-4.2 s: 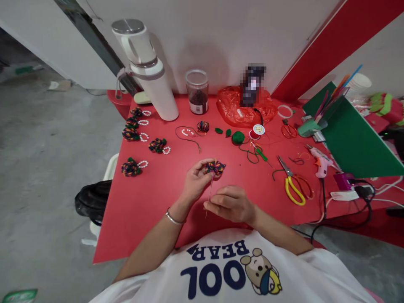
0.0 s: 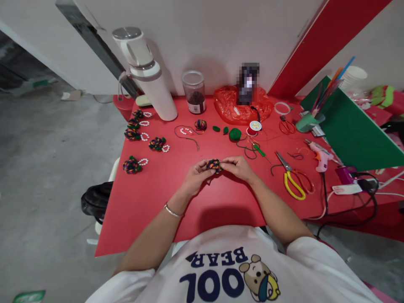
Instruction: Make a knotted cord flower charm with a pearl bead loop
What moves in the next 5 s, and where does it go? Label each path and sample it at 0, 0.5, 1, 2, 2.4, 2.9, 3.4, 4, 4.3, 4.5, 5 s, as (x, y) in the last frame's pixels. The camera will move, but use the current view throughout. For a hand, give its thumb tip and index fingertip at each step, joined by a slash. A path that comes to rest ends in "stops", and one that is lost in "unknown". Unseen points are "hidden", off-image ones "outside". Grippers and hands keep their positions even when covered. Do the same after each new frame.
multicolored cord flower: (213, 166) (214, 167) (214, 169) (212, 168) (212, 168) (212, 169) (213, 169) (214, 171) (219, 177) (231, 177) (231, 176)
left hand: (217, 170)/(215, 164) (215, 169)/(215, 163) (217, 170)/(217, 162) (220, 170)/(216, 164) (219, 169)/(216, 163) (212, 168)/(212, 160) (211, 170)/(214, 160) (208, 163)/(213, 161) (213, 165)/(215, 165) (217, 170)/(214, 167) (224, 179)/(226, 178)
right hand: (220, 165)/(217, 166) (223, 164)/(219, 166) (220, 167)/(216, 166) (219, 170)/(218, 172) (220, 169)/(220, 172) (219, 165)/(219, 167) (219, 167)/(219, 170) (233, 156)/(226, 153) (237, 155)/(228, 151) (236, 157)/(226, 153) (233, 155)/(228, 152)

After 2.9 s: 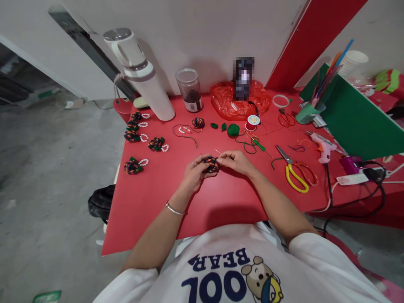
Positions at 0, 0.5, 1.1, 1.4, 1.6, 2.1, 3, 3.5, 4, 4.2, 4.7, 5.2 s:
multicolored cord flower: (211, 165) (212, 165) (213, 167) (218, 173) (230, 172) (230, 171) (221, 166) (218, 159) (217, 154) stops
left hand: (211, 164)/(211, 156) (210, 167)/(212, 156) (206, 159)/(212, 157) (211, 161)/(213, 161) (215, 165)/(213, 163) (223, 175)/(225, 174) (223, 173)/(220, 160) (219, 164)/(217, 154) (220, 158)/(213, 154) stops
right hand: (218, 161)/(218, 163) (218, 163)/(218, 166) (232, 151)/(224, 148) (236, 150)/(226, 146) (234, 152)/(224, 149) (230, 150)/(225, 148) (230, 152)/(228, 151) (231, 154)/(228, 156) (232, 154)/(229, 157) (233, 155)/(231, 158) (235, 157)/(233, 160) (236, 157)/(234, 160)

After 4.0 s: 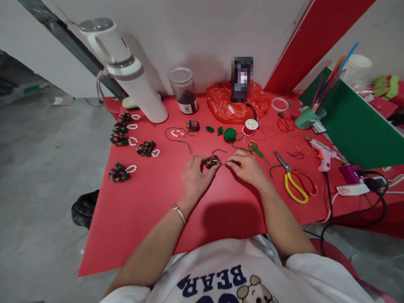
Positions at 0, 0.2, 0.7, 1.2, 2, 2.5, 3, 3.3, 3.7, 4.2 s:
multicolored cord flower: (212, 162) (212, 162) (213, 162) (213, 162) (214, 162) (215, 160) (214, 162) (214, 162) (216, 167) (226, 186)
left hand: (216, 166)/(208, 161) (214, 165)/(210, 159) (214, 165)/(210, 160) (214, 165)/(210, 160) (214, 168)/(212, 160) (215, 165)/(212, 158) (210, 161)/(206, 158) (209, 161)/(205, 159) (214, 164)/(208, 161) (228, 179)/(221, 174)
right hand: (228, 162)/(225, 165) (229, 163)/(227, 166) (231, 164)/(229, 168) (233, 164)/(230, 168) (231, 165)/(228, 168) (228, 166)/(226, 169) (225, 167)/(223, 171) (224, 167)/(223, 171) (225, 171)/(222, 170) (219, 167)/(220, 172)

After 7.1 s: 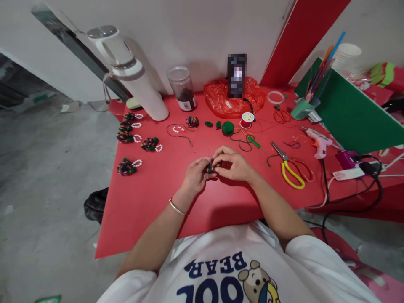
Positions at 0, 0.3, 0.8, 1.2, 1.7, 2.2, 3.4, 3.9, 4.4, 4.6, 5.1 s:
multicolored cord flower: (211, 168) (209, 166) (210, 168) (215, 170) (213, 170) (215, 171) (217, 175) (218, 172) (217, 173) stops
left hand: (213, 157)/(212, 160) (210, 156)/(209, 159) (212, 158)/(208, 160) (203, 167)/(208, 155) (205, 168)/(205, 171) (208, 167)/(204, 169) (217, 170)/(214, 165) (212, 165)/(215, 163) (212, 165)/(216, 163) (213, 166)/(217, 163) (214, 168)/(218, 164)
right hand: (217, 169)/(213, 167) (219, 169)/(215, 169) (220, 170)/(217, 171) (229, 160)/(219, 162) (220, 162)/(221, 165) (222, 157)/(228, 161) (216, 166)/(210, 170) (217, 160)/(217, 162) (217, 162)/(210, 154) (217, 163)/(211, 157) (216, 165)/(214, 162)

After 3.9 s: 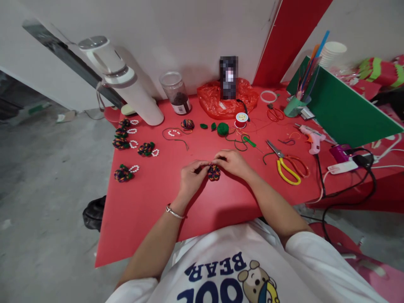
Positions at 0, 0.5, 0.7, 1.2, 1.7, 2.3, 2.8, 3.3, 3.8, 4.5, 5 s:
left hand: (208, 167)/(211, 164) (208, 166)/(212, 164) (209, 167)/(213, 164) (210, 169)/(214, 165) (208, 172)/(208, 163) (211, 170)/(209, 169) (205, 171)/(206, 171) (201, 172)/(205, 172) (203, 172)/(206, 173) (206, 168)/(205, 174) (210, 167)/(207, 171)
right hand: (213, 161)/(213, 163) (213, 163)/(206, 155) (213, 164)/(207, 158) (212, 166)/(210, 164) (214, 172)/(212, 173) (212, 175)/(211, 176) (228, 171)/(225, 173) (234, 164)/(232, 166) (231, 165)/(226, 164) (208, 170)/(203, 167) (207, 174)/(205, 177)

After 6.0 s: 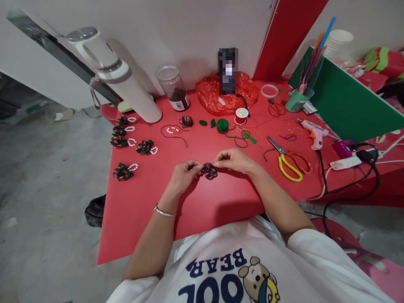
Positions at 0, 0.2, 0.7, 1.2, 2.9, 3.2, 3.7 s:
large scissors with yellow and red handles: (287, 159) (287, 159) (287, 159) (287, 159) hidden (240, 194) (278, 167)
left hand: (205, 166)/(202, 170) (202, 168)/(201, 172) (199, 171)/(199, 175) (197, 156)/(201, 167) (204, 165)/(203, 168) (203, 165)/(202, 168) (196, 155)/(202, 164)
right hand: (212, 166)/(216, 166) (218, 164)/(219, 166) (227, 159)/(227, 161) (225, 154)/(224, 151) unknown

